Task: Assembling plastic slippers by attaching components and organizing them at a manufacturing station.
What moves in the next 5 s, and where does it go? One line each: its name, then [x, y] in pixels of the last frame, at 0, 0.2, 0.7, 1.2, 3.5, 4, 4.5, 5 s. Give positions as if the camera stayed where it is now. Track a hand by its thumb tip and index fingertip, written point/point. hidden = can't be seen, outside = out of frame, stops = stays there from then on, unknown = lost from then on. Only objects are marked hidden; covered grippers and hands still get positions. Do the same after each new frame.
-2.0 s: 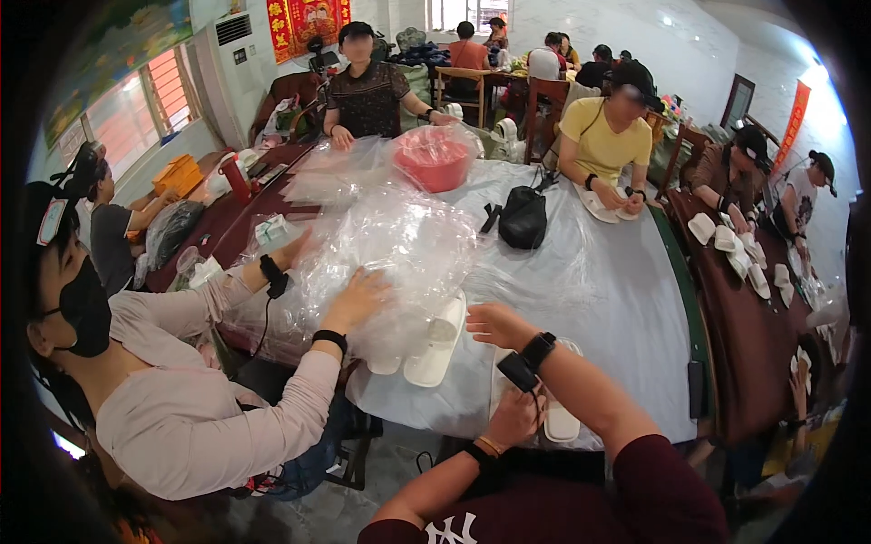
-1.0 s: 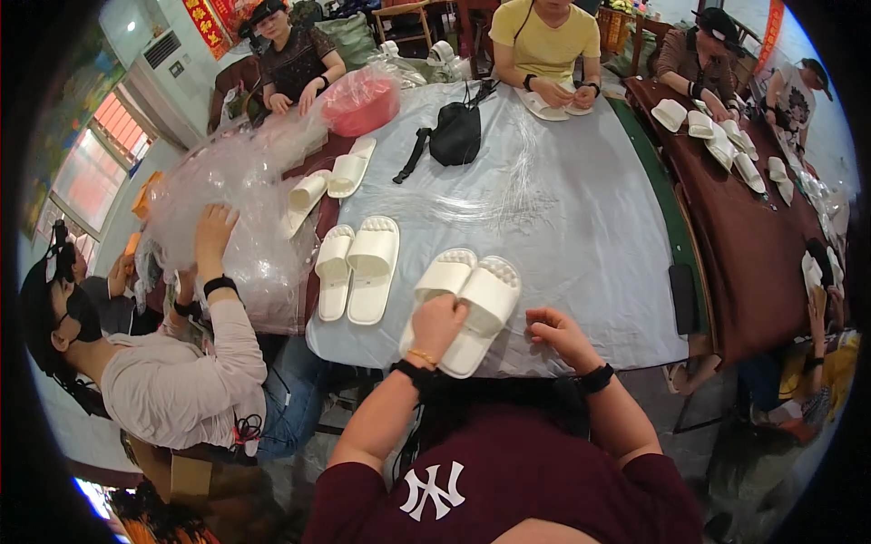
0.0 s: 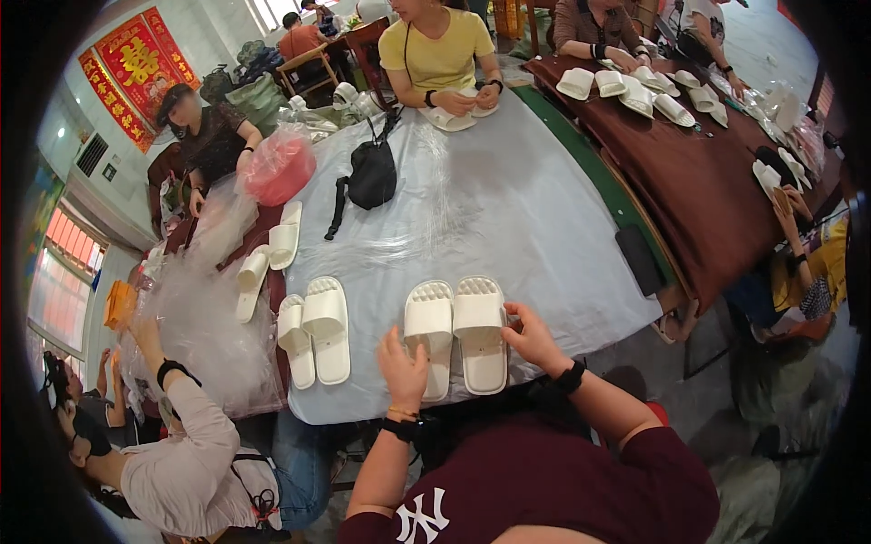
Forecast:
pair of white slippers: [456, 330] [463, 326] [477, 331] stops
black smartphone: [640, 258] [640, 258] [638, 253] [646, 237] stops
left hand: [424, 347]/[400, 328] [437, 350]/[413, 328] [426, 352]/[408, 334] [426, 351]/[409, 333] [422, 473]/[425, 471] [431, 496]/[432, 484] [429, 512]/[437, 503] [426, 500]/[428, 496]
right hand: [504, 329]/[507, 307] [505, 324]/[506, 304] [627, 282]/[648, 253] [645, 264]/[664, 240] [582, 409]/[583, 408] [592, 469]/[591, 464] [598, 458]/[603, 462] [542, 410]/[546, 411]

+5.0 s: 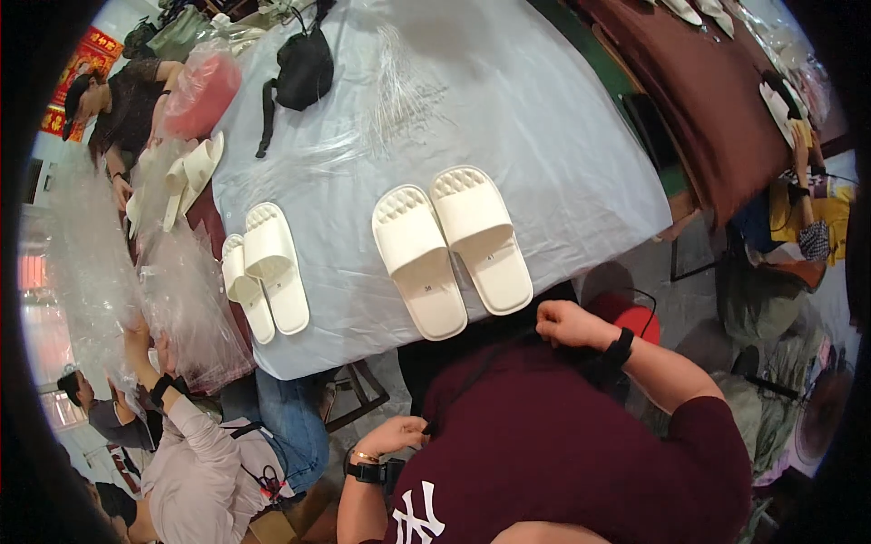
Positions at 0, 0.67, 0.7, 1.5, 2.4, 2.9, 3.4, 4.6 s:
pair of white slippers: [452, 249] [452, 249] [452, 249] [452, 249] [427, 237] [285, 274] [300, 285] [311, 271]
pair of white slippers: hidden hidden hidden hidden [610, 80] [554, 99] [487, 202] [469, 237]
left hand: [424, 440]/[425, 435] [412, 377]/[411, 359] [412, 381]/[410, 355] unknown
right hand: [538, 329]/[543, 330] [640, 239]/[623, 226] [653, 240]/[632, 227] unknown

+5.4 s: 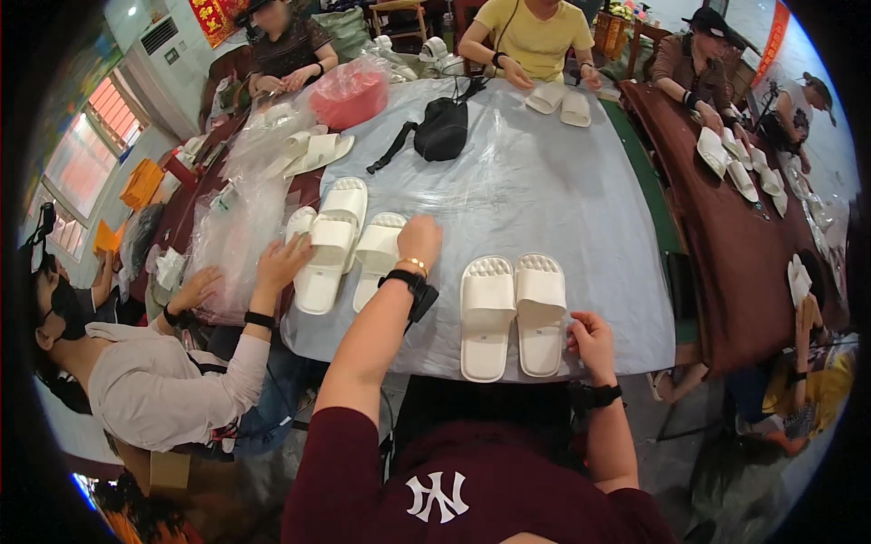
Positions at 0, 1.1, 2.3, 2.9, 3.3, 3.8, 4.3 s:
thin clear plastic tie: hidden [483, 265] hidden [562, 326] [535, 346] [499, 372] [510, 401]
left hand: [438, 229]/[429, 228] [481, 274]/[478, 278] [486, 231]/[478, 202] [534, 341]/[538, 344] [506, 357]/[499, 367] [475, 365]/[471, 357] [484, 411]/[480, 404]
right hand: [574, 323]/[571, 316] [484, 272]/[480, 259] [539, 402]/[535, 403] [588, 316]/[577, 320] [573, 336]/[581, 311] [532, 373]/[534, 369] [537, 389]/[540, 388]

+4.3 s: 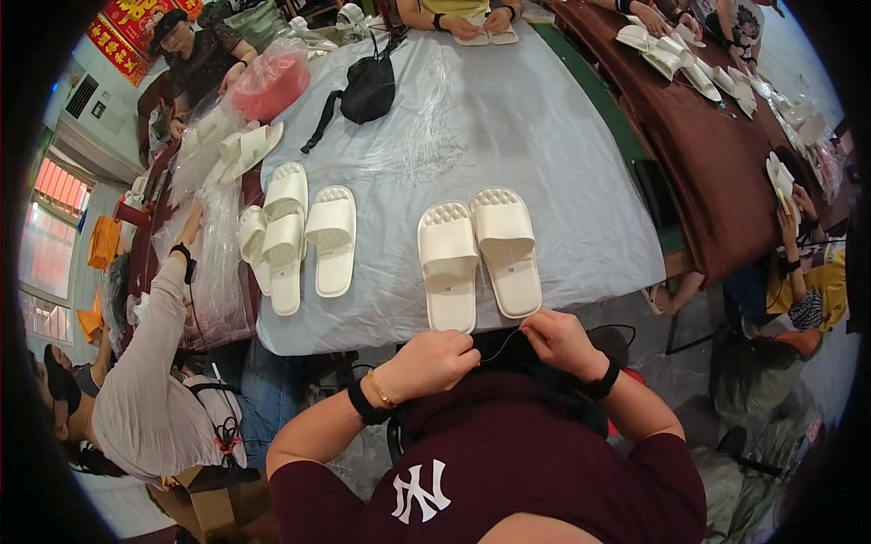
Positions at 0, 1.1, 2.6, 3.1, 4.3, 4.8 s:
pair of white slippers: [478, 258] [478, 258] [478, 258] [478, 258] [478, 258] [458, 263]
pair of white slippers: hidden hidden hidden hidden [650, 149] [623, 153]
thin clear plastic tie: [498, 350] [468, 224] [465, 202] [464, 201] [465, 201] [427, 205]
left hand: [473, 367]/[467, 360] [404, 228]/[400, 229] [458, 198]/[461, 198] [458, 196]/[461, 198] [455, 204]/[457, 205] [423, 191]/[426, 191]
right hand: [525, 331]/[528, 329] [535, 214]/[532, 212] [472, 204]/[473, 201] [472, 203]/[473, 202] [484, 194]/[480, 191] [617, 163]/[619, 157]

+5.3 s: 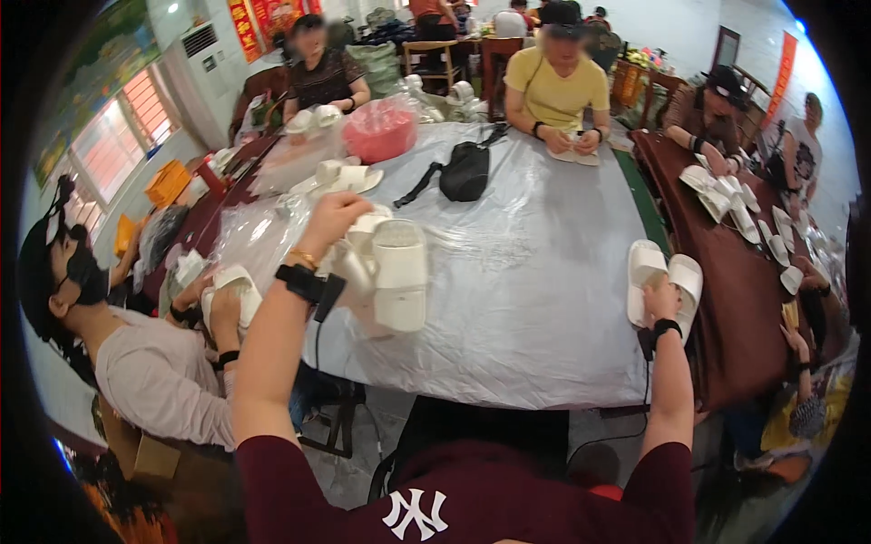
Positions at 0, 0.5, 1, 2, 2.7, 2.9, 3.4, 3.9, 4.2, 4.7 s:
pair of white slippers: [381, 272] [361, 287] stops
pair of white slippers: [663, 283] [602, 289] [577, 322] [528, 342] stops
thin clear plastic tie: hidden hidden hidden hidden hidden hidden [495, 250] [502, 235] [492, 196] [524, 237]
left hand: [370, 209]/[370, 213] [481, 303]/[476, 276] [542, 316]/[537, 287] [477, 278]/[475, 267] [506, 267]/[509, 249] [528, 269]/[534, 252] [480, 259]/[476, 258] [484, 219]/[481, 222] [489, 169]/[484, 170] [511, 226]/[507, 225]
right hand: [648, 290]/[665, 277] [592, 298]/[612, 275] [581, 337]/[588, 315] [579, 351]/[580, 331] [598, 353]/[600, 347] [599, 355]/[599, 350] [599, 357]/[598, 353] [599, 356]/[598, 353] [600, 354]/[598, 351] [611, 339]/[615, 323]

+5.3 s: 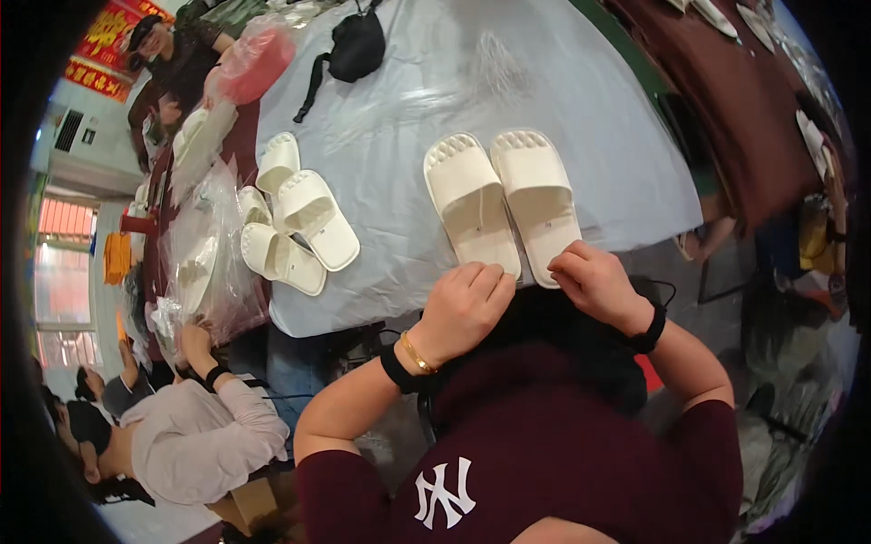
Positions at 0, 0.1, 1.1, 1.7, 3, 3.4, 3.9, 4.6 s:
thin clear plastic tie: [532, 284] [533, 288] [510, 229] [491, 166] [493, 140] [493, 142] [495, 143] [497, 151]
left hand: [499, 293]/[508, 281] [499, 302]/[506, 292] [474, 250]/[480, 240] [411, 167]/[413, 183] [483, 148]/[484, 145] [484, 148]/[484, 145] [485, 149]/[486, 146] [491, 151]/[489, 154]
right hand: [557, 276]/[558, 269] [560, 285]/[561, 278] [547, 237]/[549, 236] [569, 149]/[569, 140] [507, 136]/[501, 133] [505, 135]/[500, 135] [505, 136]/[500, 137] [502, 149]/[504, 150]

